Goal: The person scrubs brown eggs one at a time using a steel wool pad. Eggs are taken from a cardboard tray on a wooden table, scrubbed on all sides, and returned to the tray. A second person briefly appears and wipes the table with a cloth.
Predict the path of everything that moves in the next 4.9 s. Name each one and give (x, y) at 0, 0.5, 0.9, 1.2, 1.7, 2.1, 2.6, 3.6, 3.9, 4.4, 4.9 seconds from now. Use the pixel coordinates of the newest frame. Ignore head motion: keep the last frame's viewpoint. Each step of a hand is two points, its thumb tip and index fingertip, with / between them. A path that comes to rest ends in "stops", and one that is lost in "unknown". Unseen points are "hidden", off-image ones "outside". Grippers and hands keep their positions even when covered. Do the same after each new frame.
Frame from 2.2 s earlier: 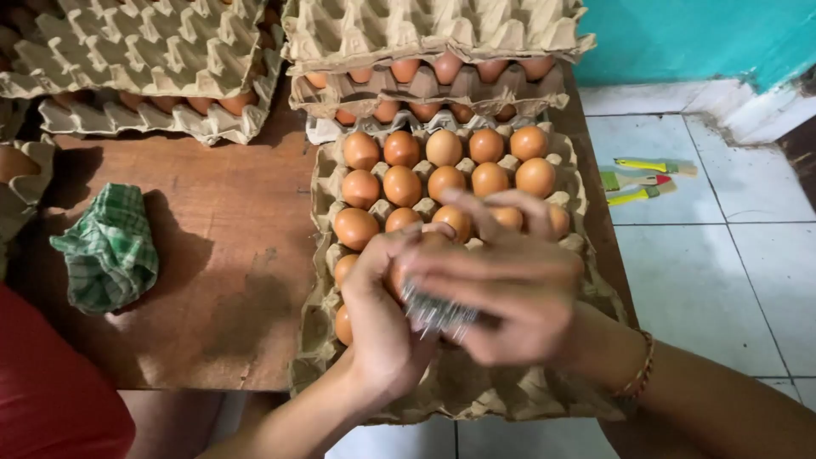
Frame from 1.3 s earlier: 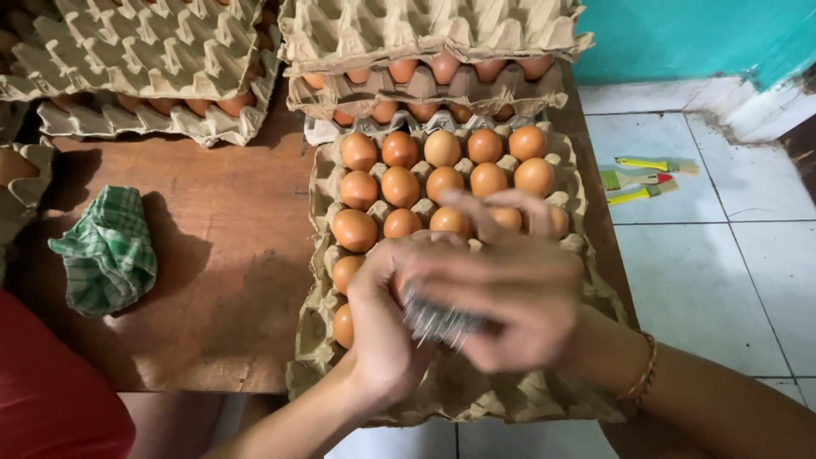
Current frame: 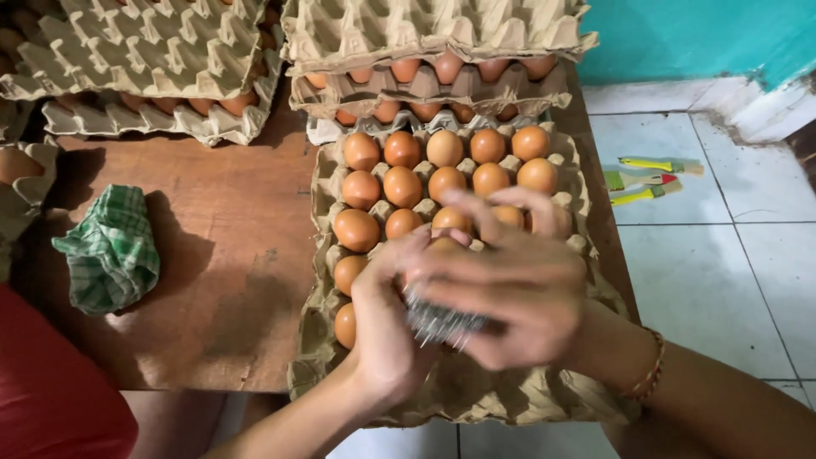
brown egg: (431, 264) (424, 277) (421, 279) (421, 278) (425, 273) (424, 267) (430, 272) (446, 291) (447, 297) (432, 280) (423, 260)
steel wool pad: (444, 320) (459, 260) (450, 311) (450, 311) (464, 250) (451, 287) (466, 246) (475, 264) (480, 251) (480, 335) (550, 214)
left hand: (419, 230)/(449, 245) (421, 227)/(437, 254) (415, 240)/(441, 251) (427, 246)/(442, 257) (423, 224)/(436, 255) (410, 231)/(440, 232) (399, 201)/(450, 265) (389, 233)/(438, 235) (374, 236)/(428, 231) (365, 220)/(448, 230) (409, 216)/(451, 225)
right hand: (454, 308)/(424, 285) (431, 265)/(439, 234) (446, 304)/(428, 279) (450, 308)/(426, 282) (442, 251)/(446, 228) (426, 296)/(427, 266) (447, 254)/(442, 223) (450, 271)/(442, 253) (468, 255)/(445, 237) (462, 347)/(451, 339) (557, 227)/(533, 181)

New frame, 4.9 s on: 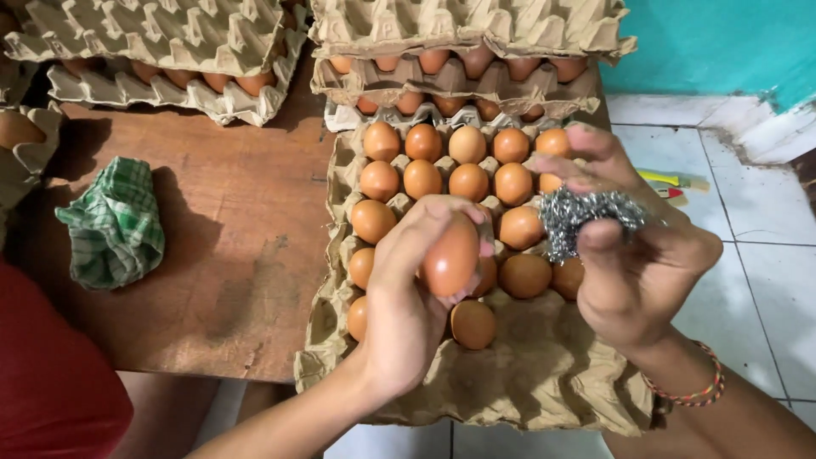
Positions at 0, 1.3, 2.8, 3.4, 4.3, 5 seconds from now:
brown egg: (449, 255) (424, 231) (451, 268) (438, 259) (436, 244) (434, 246)
steel wool pad: (587, 217) (459, 239) (480, 225) (461, 256) (457, 278) (454, 271)
left hand: (439, 209)/(479, 222) (382, 173)/(451, 194) (435, 215)/(459, 247) (420, 215)/(455, 236) (418, 201)/(458, 212) (422, 195)/(455, 214)
right hand: (597, 230)/(568, 182) (440, 240)/(429, 209) (469, 232)/(455, 210) (444, 261)/(432, 224) (439, 282)/(433, 243) (437, 282)/(431, 234)

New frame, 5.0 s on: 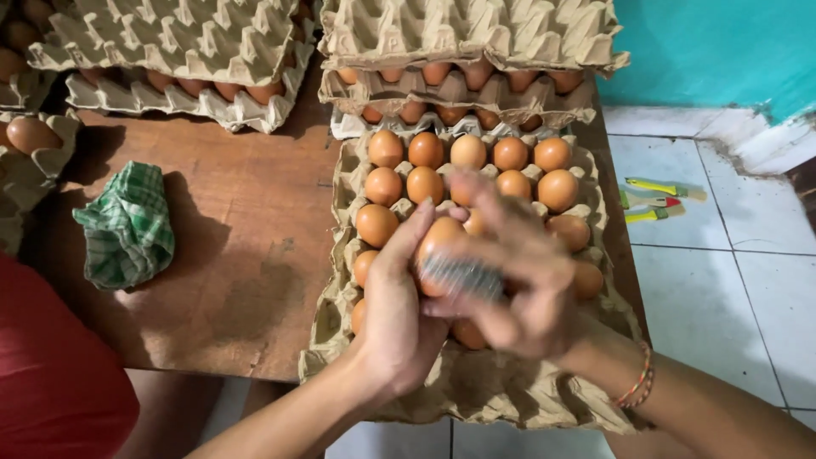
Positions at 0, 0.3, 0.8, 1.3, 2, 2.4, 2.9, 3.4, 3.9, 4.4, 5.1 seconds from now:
brown egg: (441, 252) (438, 248) (451, 246) (440, 252) (442, 271) (451, 275) (449, 252) (441, 270) (446, 273) (438, 266) (442, 272)
steel wool pad: (462, 277) (459, 269) (456, 296) (448, 312) (489, 258) (464, 330) (475, 278) (483, 293) (499, 251) (488, 237) (485, 258)
left hand: (431, 203)/(462, 222) (427, 203)/(461, 215) (426, 204)/(476, 182) (422, 205)/(452, 213) (439, 234)/(448, 254) (441, 237)/(477, 254) (405, 194)/(500, 222) (435, 226)/(450, 274) (440, 231)/(466, 281) (434, 229)/(451, 274) (437, 221)/(460, 280)
right hand: (444, 287)/(440, 241) (449, 268)/(437, 239) (484, 331)/(435, 271) (481, 341)/(425, 288) (477, 271)/(455, 244) (481, 339)/(435, 313) (446, 293)/(453, 255) (473, 279)/(451, 271) (480, 266)/(465, 234) (474, 251)/(458, 243) (468, 269)/(456, 275)

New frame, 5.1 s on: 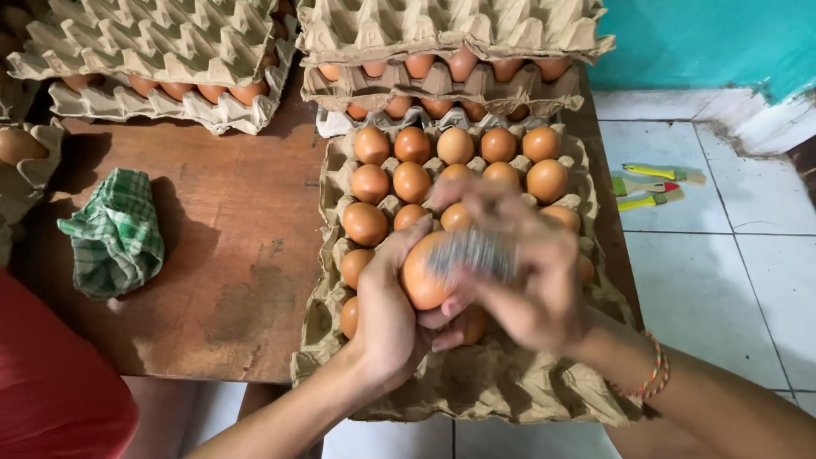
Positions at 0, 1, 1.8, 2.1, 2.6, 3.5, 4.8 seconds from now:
steel wool pad: (471, 255) (472, 286) (481, 261) (465, 290) (477, 269) (488, 224) (480, 235)
left hand: (423, 218)/(447, 278) (423, 225)/(450, 289) (431, 230)/(462, 282) (424, 226)/(444, 282) (429, 223)/(454, 271) (426, 205)/(471, 260) (431, 210)/(478, 234)
right hand: (452, 268)/(443, 273) (442, 298)/(442, 271) (456, 282)/(446, 256) (441, 298)/(437, 273) (455, 286)/(450, 257) (473, 234)/(456, 220) (472, 247)/(449, 216)

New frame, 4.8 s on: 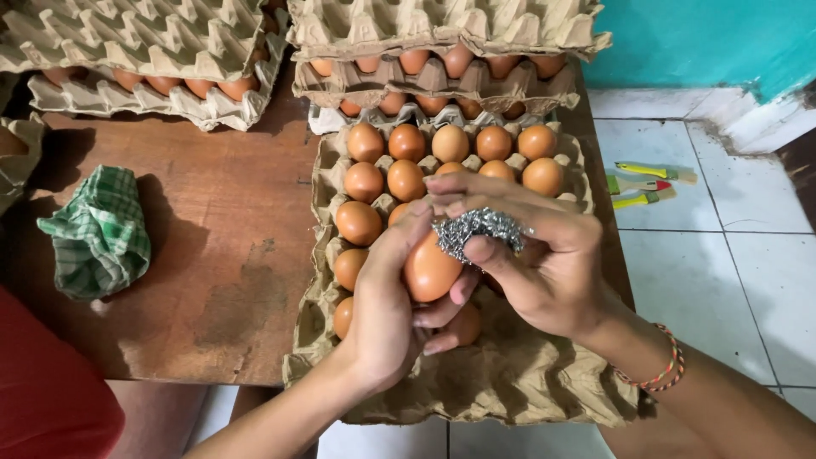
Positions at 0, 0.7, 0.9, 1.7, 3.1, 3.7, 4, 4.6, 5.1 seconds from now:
brown egg: (432, 264) (416, 263) (422, 267) (417, 263) (417, 268) (418, 271) (417, 273) (419, 273) (425, 276)
steel wool pad: (478, 233) (456, 298) (455, 319) (453, 309) (469, 256) (461, 310) (462, 303) (457, 255) (464, 311)
left hand: (428, 207)/(476, 232) (394, 224)/(435, 250) (390, 231)/(429, 252) (404, 220)/(431, 253) (410, 219)/(453, 268) (415, 218)/(424, 304) (410, 225)/(437, 286) (414, 227)/(432, 283) (407, 226)/(436, 265)
right hand: (471, 245)/(447, 213) (432, 303)/(418, 276) (458, 304)/(421, 304) (440, 319)/(416, 297) (452, 279)/(436, 254) (447, 322)/(425, 289) (446, 322)/(431, 289) (439, 271)/(426, 228) (443, 320)/(426, 290)

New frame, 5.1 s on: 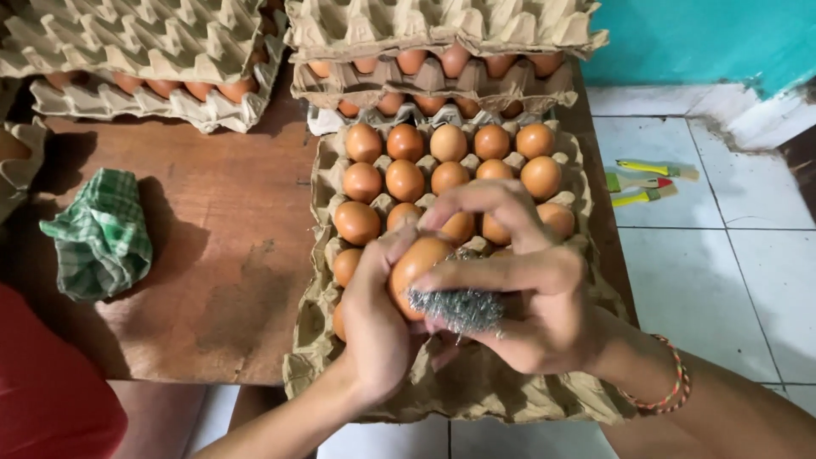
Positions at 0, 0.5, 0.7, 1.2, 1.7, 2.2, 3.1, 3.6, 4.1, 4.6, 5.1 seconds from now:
brown egg: (421, 274) (429, 269) (422, 261) (436, 257) (432, 242) (440, 253) (446, 247) (442, 263) (434, 259) (428, 256) (426, 259)
steel wool pad: (458, 307) (457, 278) (464, 227) (485, 209) (445, 271) (460, 272) (438, 301) (481, 220) (467, 241) (448, 267) (451, 273)
left hand: (403, 225)/(432, 263) (412, 226)/(433, 275) (405, 203)/(459, 242) (410, 200)/(473, 285) (399, 202)/(442, 258) (405, 217)/(439, 252) (402, 222)/(442, 234) (414, 208)/(451, 270) (405, 209)/(460, 265) (407, 207)/(452, 282) (404, 208)/(440, 260)
right hand: (437, 317)/(420, 288) (438, 288)/(422, 250) (448, 237)/(437, 223) (486, 219)/(484, 174) (457, 281)/(437, 254) (468, 279)/(451, 252) (470, 303)/(429, 284) (482, 219)/(477, 200) (466, 243)/(460, 217) (456, 264)/(444, 239) (458, 285)/(446, 255)

